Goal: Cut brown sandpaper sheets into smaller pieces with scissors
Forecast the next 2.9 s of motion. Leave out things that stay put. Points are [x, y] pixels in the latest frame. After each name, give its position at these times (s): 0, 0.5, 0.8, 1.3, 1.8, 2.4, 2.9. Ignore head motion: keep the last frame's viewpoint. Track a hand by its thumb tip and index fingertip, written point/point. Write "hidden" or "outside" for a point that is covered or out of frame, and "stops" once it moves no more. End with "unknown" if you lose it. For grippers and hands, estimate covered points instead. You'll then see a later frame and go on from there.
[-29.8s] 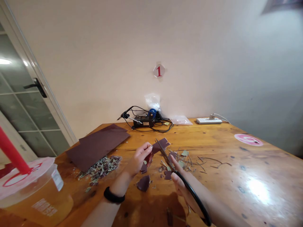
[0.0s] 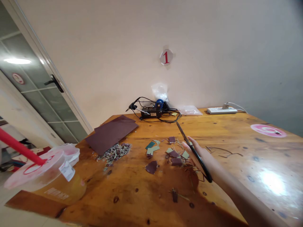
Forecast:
black-handled scissors: [194, 151] [193, 150] [194, 150] [194, 148] [193, 150] [198, 140] [216, 127]
large brown sandpaper sheet with green back: [112, 135] [112, 135] [112, 135] [112, 135] [108, 129] [121, 93] [176, 119]
right hand: [181, 142]/[187, 138] [182, 142]/[187, 137] [182, 142]/[187, 137] [184, 141]/[187, 135] [182, 143]/[186, 138] [193, 132]/[190, 130] [199, 128]/[202, 120]

